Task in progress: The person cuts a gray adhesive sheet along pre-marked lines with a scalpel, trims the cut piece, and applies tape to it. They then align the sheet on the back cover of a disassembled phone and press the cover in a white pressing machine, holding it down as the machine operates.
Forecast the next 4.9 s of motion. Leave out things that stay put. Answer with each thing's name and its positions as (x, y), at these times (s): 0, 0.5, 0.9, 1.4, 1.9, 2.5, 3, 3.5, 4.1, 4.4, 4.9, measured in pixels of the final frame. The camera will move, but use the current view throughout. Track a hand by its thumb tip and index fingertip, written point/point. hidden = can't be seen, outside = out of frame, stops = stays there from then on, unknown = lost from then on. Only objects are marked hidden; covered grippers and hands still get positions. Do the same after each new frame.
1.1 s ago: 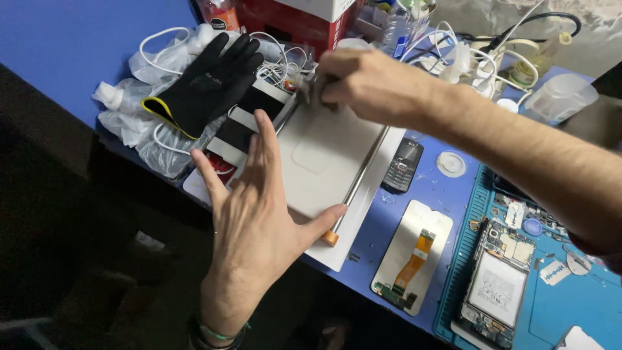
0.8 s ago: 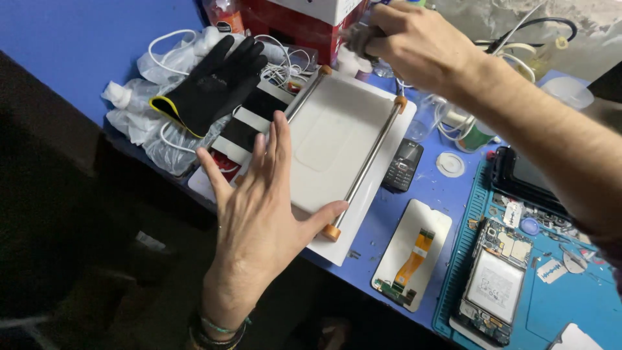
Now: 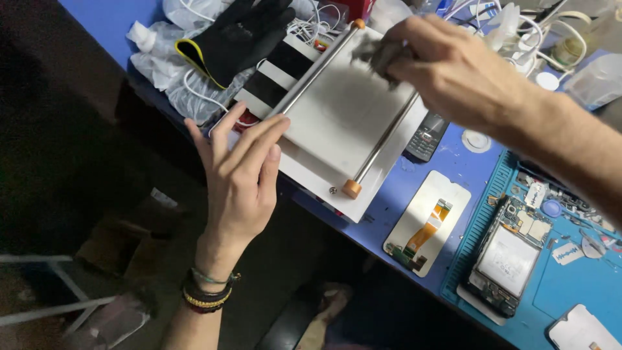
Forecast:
crumpled gray cleaning cloth: (381, 58) (392, 33) (312, 112) (360, 164) (343, 163) (449, 34) outside outside outside hidden hidden
gray phone display panel with black flex cable: (581, 332) (581, 332) (581, 332) (581, 332) (581, 332) (581, 332) (581, 332) (581, 332) outside outside (487, 222)
left hand: (279, 146)/(283, 120) (271, 148)/(287, 145) (269, 145)/(282, 147) (271, 155)/(287, 147) (264, 164)/(283, 150) (253, 168)/(274, 150) (270, 173)/(279, 163) outside outside outside (464, 230)/(441, 242)
right hand: (407, 72)/(395, 70) (407, 58)/(396, 51) (357, 104)/(339, 103) (386, 178)/(378, 166) (368, 167)/(361, 156) (453, 70)/(462, 63) unknown

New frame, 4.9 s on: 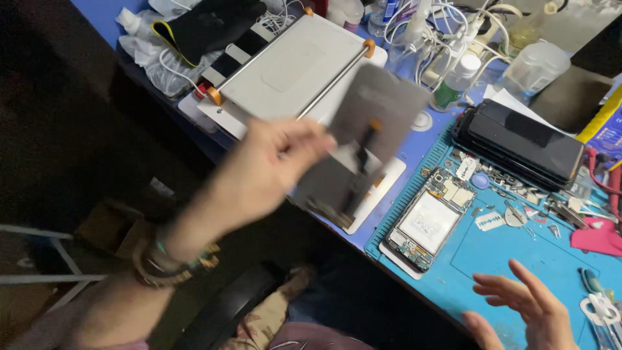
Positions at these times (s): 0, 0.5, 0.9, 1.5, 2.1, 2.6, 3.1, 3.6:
gray phone display panel with black flex cable: (362, 146) (291, 62) (291, 63) (299, 59) (298, 56) (310, 57) hidden hidden
left hand: (332, 146)/(322, 162) (279, 42)/(278, 54) (268, 29)/(260, 16) (300, 78)/(281, 52) (303, 75)/(282, 56) (325, 65)/(325, 27) (324, 69)/(334, 43) (324, 74)/(334, 39)
right hand: (470, 317)/(519, 260) (504, 301)/(532, 278) (504, 300)/(531, 279) (502, 300)/(526, 282) (500, 298)/(522, 283) (504, 297)/(518, 283) (289, 251)/(280, 212) (273, 204)/(253, 164)

